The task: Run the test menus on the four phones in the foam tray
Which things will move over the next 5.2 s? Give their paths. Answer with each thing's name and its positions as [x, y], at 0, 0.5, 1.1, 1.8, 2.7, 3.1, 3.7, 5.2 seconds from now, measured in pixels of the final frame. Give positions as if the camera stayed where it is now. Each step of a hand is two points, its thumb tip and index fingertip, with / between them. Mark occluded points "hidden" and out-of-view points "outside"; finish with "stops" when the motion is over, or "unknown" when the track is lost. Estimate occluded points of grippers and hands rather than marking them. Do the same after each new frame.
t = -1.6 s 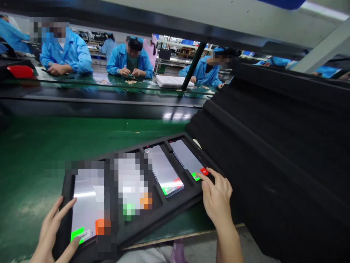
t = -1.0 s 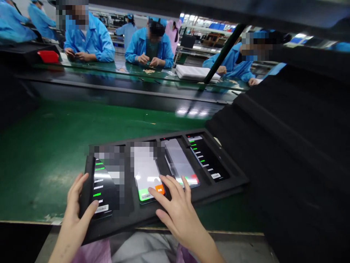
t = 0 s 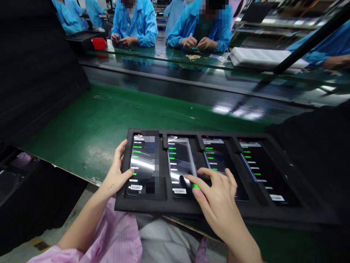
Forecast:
left hand: [134, 167]/[127, 141] [133, 163]/[126, 138] [133, 164]/[129, 139] [132, 165]/[128, 147] [133, 173]/[123, 154] [135, 176]/[125, 155] [138, 176]/[128, 153] [133, 175]/[127, 155]
right hand: [194, 188]/[185, 179] [195, 179]/[187, 171] [194, 183]/[183, 179] [238, 192]/[225, 178] [323, 211]/[290, 193] [311, 214]/[278, 198] [313, 218]/[282, 201] [244, 201]/[227, 191]

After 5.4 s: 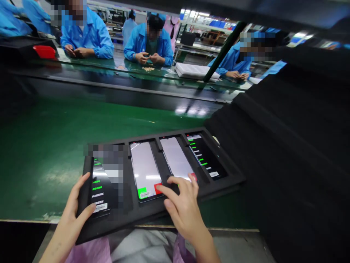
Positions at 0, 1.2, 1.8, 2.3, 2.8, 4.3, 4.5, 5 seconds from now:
left hand: [93, 195]/[86, 174] [94, 190]/[86, 161] [93, 189]/[87, 161] [95, 184]/[87, 161] [94, 179]/[86, 161] [91, 185]/[103, 176] [94, 185]/[106, 179] [129, 179]/[139, 176]
right hand: [168, 197]/[158, 187] [155, 181]/[149, 175] [152, 187]/[145, 190] [194, 172]/[184, 172] [192, 171]/[182, 170] [222, 158]/[206, 157] [218, 158]/[204, 159] [192, 167]/[181, 167]

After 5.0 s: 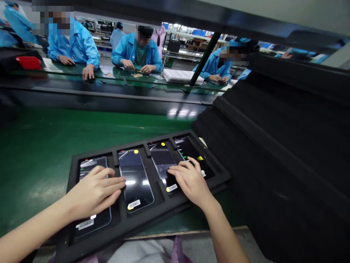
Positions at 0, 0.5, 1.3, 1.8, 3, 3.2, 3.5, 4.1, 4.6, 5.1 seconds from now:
left hand: [116, 190]/[127, 185] [115, 190]/[124, 187] [122, 200]/[130, 188] [65, 203]/[60, 182] [78, 199]/[70, 181] [78, 198]/[69, 181] [78, 196]/[70, 179] [85, 214]/[71, 185] [84, 211]/[69, 185] [80, 212]/[68, 185]
right hand: [179, 171]/[169, 172] [194, 170]/[181, 172] [184, 171]/[175, 173] [156, 195]/[143, 186] [176, 180]/[166, 175] [182, 180]/[173, 175] [206, 173]/[196, 168] [219, 186]/[206, 178] [195, 193]/[185, 181] [144, 218]/[138, 198]

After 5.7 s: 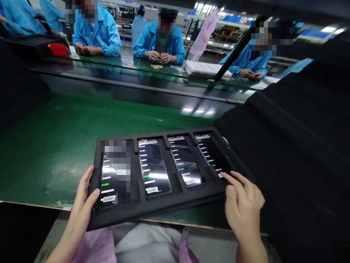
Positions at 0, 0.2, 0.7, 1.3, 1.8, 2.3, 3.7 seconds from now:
left hand: [97, 182]/[92, 166] [97, 184]/[95, 168] [93, 197]/[107, 191] [95, 196]/[109, 189] [97, 198]/[109, 192] [105, 185]/[97, 167] [106, 190]/[95, 167]
right hand: [229, 187]/[220, 174] [230, 187]/[217, 176] [177, 193]/[169, 180] [217, 181]/[207, 169] [233, 179]/[220, 170] [234, 185]/[221, 174] [230, 181]/[219, 174]

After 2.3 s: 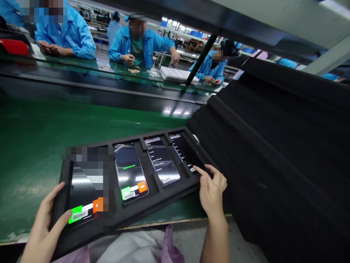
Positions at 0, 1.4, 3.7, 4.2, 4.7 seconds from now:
black foam tray with four phones: [148, 169] [148, 169] hidden [92, 143] [92, 143]
yellow label sheet: [196, 138] [196, 138] [191, 142] [172, 185] [162, 208]
black pen with blue cap: hidden hidden [188, 145] [164, 197] [177, 206]
right hand: [201, 177]/[192, 168] [197, 174]/[191, 168] [186, 147]/[186, 142] [169, 201]/[165, 194] [177, 203]/[173, 204]

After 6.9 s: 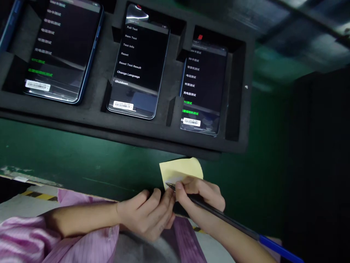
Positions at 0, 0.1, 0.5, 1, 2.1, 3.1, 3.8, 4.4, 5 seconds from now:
black pen with blue cap: [232, 222] [234, 222] [235, 223] [236, 222] [238, 224] [238, 225] [238, 225] [239, 226] [240, 227]
right hand: [176, 182]/[189, 200] [177, 181]/[188, 200] [178, 182]/[191, 202] [180, 181]/[193, 201] [180, 181]/[195, 202] [180, 182]/[193, 201] [180, 182]/[193, 201] [181, 182]/[195, 203] [181, 183]/[195, 204]

